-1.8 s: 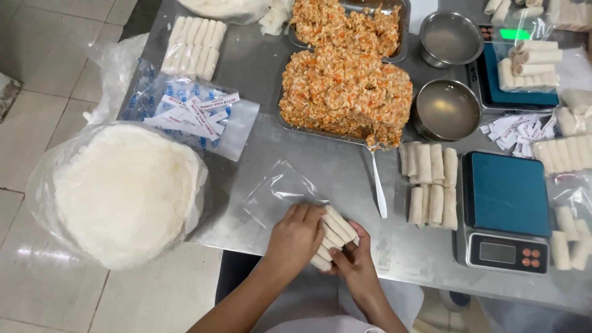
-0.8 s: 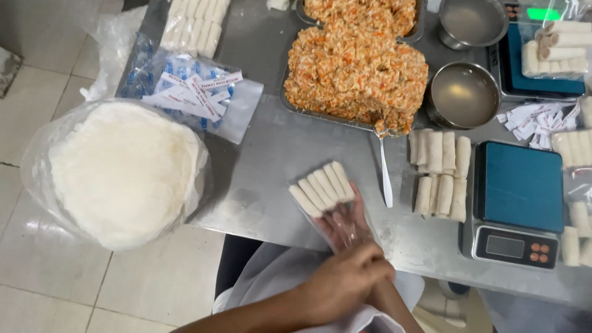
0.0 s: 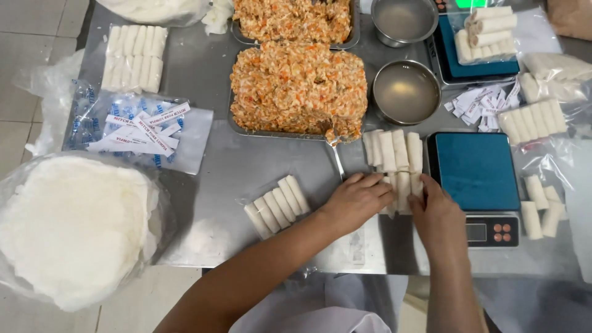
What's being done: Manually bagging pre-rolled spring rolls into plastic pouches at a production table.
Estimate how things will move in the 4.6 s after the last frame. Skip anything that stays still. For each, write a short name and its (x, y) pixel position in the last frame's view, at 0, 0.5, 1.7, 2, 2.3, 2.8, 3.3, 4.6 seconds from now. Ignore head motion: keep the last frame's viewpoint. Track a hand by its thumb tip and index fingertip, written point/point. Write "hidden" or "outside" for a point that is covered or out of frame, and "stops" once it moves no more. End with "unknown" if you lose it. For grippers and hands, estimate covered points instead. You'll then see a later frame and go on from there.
bunch of spring rolls: (400, 191) (392, 214) (378, 228) (395, 281) (381, 262) (392, 277) (400, 266) (392, 258)
left hand: (387, 195)/(391, 197) (368, 216)/(369, 213) (369, 266)/(378, 235) (373, 252)/(392, 239) (368, 225)/(377, 212) (354, 224)/(369, 214) (381, 239)/(388, 231) (338, 190)/(366, 193)
right hand: (412, 200)/(421, 180) (409, 232)/(406, 210) (378, 254)/(375, 226) (390, 265)/(383, 251) (378, 245)/(369, 227) (384, 260)/(381, 250) (394, 255)/(395, 238) (390, 249)/(384, 229)

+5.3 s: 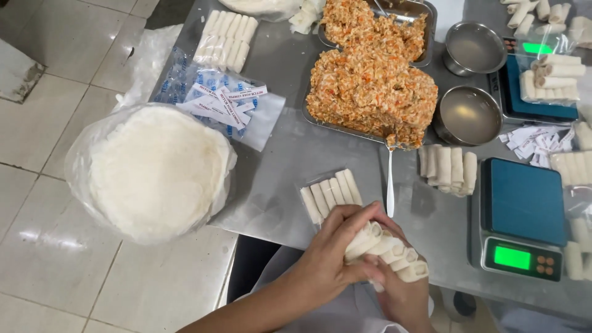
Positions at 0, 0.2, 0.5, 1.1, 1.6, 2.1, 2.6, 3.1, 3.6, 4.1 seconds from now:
clear plastic pouch: (335, 203) (335, 203) (335, 203) (349, 206) (350, 200) (352, 201) (357, 210) (369, 218) (351, 199) (337, 191)
bunch of spring rolls: (331, 195) (331, 195) (331, 195) (344, 178) (346, 177) (346, 177) (349, 188) (349, 192) (344, 173) (339, 168)
bunch of spring rolls: (386, 252) (360, 228) (367, 225) (394, 287) (370, 298) (372, 302) (382, 262) (389, 251) (350, 212) (337, 205)
left hand: (378, 266)/(376, 205) (373, 248)/(340, 182) (352, 237)/(333, 191) (355, 218)/(359, 191) (347, 254)/(369, 237) (340, 247)/(360, 234) (362, 280)/(380, 265) (344, 208)/(347, 186) (331, 185)/(334, 164) (351, 223)/(363, 204)
right hand: (368, 254)/(375, 215) (412, 279)/(391, 197) (367, 251)/(406, 232) (386, 312)/(416, 278) (381, 320)/(378, 272) (381, 317)/(375, 275) (382, 277)/(407, 257) (391, 270)/(407, 247) (368, 251)/(381, 230) (360, 242)/(358, 243)

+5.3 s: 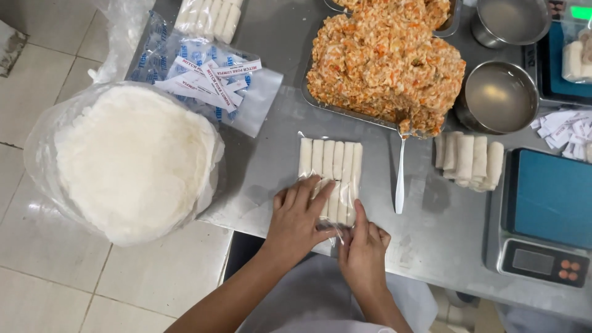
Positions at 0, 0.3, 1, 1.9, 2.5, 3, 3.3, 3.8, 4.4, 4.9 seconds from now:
clear plastic pouch: (329, 185) (325, 183) (291, 143) (210, 3) stops
bunch of spring rolls: (330, 160) (333, 165) (306, 120) outside stops
bunch of spring rolls: (330, 201) (316, 198) (275, 164) (206, 15) stops
clear plastic pouch: hidden hidden hidden (256, 100) (339, 206) (361, 228) (386, 218) (383, 220) (307, 192) (334, 185)
metal spoon: (401, 173) (401, 173) (401, 173) (401, 173) (401, 173) (401, 173) (401, 173) (401, 173) (416, 167) (444, 91)
left hand: (340, 224)/(329, 182) (316, 233)/(303, 202) (247, 182)/(251, 206) (244, 93)/(248, 97) (354, 235)/(355, 230) (380, 279)/(390, 267) (372, 273)/(382, 264) (349, 253)/(354, 236) (338, 212)/(342, 179) (360, 199)/(360, 162)
right hand: (347, 236)/(357, 203) (320, 251)/(331, 212) (356, 245)/(350, 234) (360, 242)/(351, 236) (378, 251)/(377, 233) (385, 214)/(378, 200) (400, 230)/(377, 204) (404, 223)/(388, 183) (423, 213)/(425, 174) (483, 113)/(469, 91)

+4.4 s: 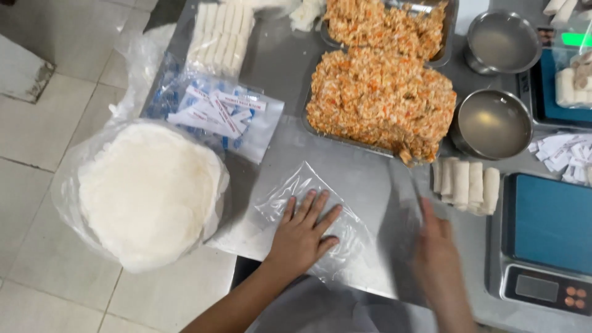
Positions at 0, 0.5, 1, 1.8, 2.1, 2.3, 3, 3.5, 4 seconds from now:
clear plastic pouch: (310, 217) (336, 211) (321, 203) stops
metal spoon: (416, 192) (437, 124) (444, 129) stops
bunch of spring rolls: (465, 185) (465, 185) (472, 181) (434, 242) (434, 240) (438, 255) (376, 223) (393, 228) (445, 307)
small bunch of spring rolls: hidden hidden hidden hidden hidden hidden (435, 235) (435, 235) (444, 247)
steel bowl of water: (493, 124) (493, 124) (493, 124) (493, 124) (493, 124) (493, 124) (497, 113) (501, 101) (501, 101)
left hand: (340, 237)/(343, 205) (361, 225)/(360, 189) (449, 200)/(456, 156) (408, 247)/(423, 241) (418, 230)/(420, 212) (422, 263)/(432, 234) (378, 238)/(367, 200) (395, 245)/(385, 206) (417, 243)/(455, 244)
right hand: (424, 237)/(425, 199) (475, 145)/(462, 123) (468, 179)/(494, 162) (457, 249)/(466, 228) (472, 267)/(471, 251) (446, 263)/(437, 237) (516, 162)/(508, 146) (513, 179)/(501, 170) (439, 290)/(428, 268)

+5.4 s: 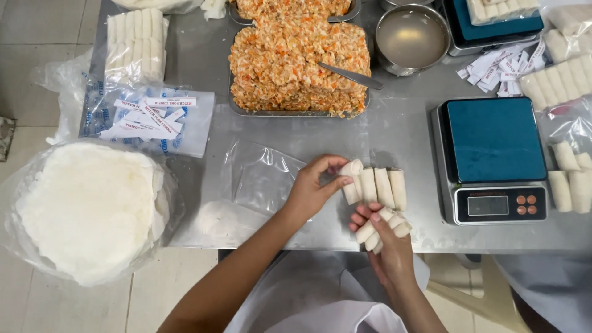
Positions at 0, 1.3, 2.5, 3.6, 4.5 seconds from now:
clear plastic pouch: (266, 181) (266, 181) (266, 181) (266, 181) (282, 178)
bunch of spring rolls: (382, 229) (366, 230) (384, 220) (296, 217) (301, 283)
left hand: (352, 185)/(349, 171) (341, 233)/(345, 201) (358, 177)/(367, 179) (268, 238)/(253, 180) (286, 220)/(268, 230)
right hand: (373, 215)/(371, 207) (359, 223)/(363, 201) (384, 210)/(385, 196) (310, 237)/(343, 208) (306, 305)/(315, 256)

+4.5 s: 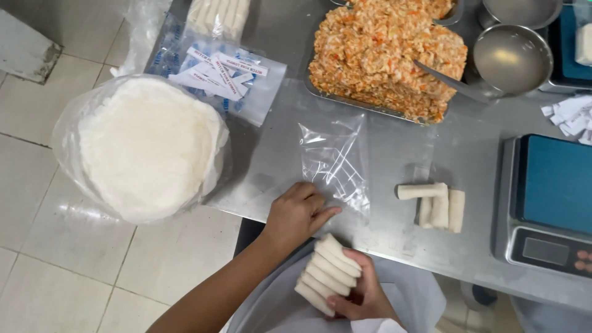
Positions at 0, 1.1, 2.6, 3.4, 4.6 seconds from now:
clear plastic pouch: (335, 166) (328, 182) (343, 200) (334, 203) (315, 186)
bunch of spring rolls: (328, 275) (377, 223) (338, 180) (336, 180) (310, 175)
small bunch of spring rolls: (437, 205) (437, 205) (437, 205) (437, 205) (454, 225)
left hand: (335, 209)/(313, 214) (361, 220)/(374, 204) (354, 260)/(377, 237) (325, 193)/(341, 174) (419, 212)/(433, 210)
right hand: (332, 297)/(347, 253) (376, 235)/(391, 213) (352, 260)/(348, 239) (344, 231)/(347, 203) (483, 247)/(461, 224)

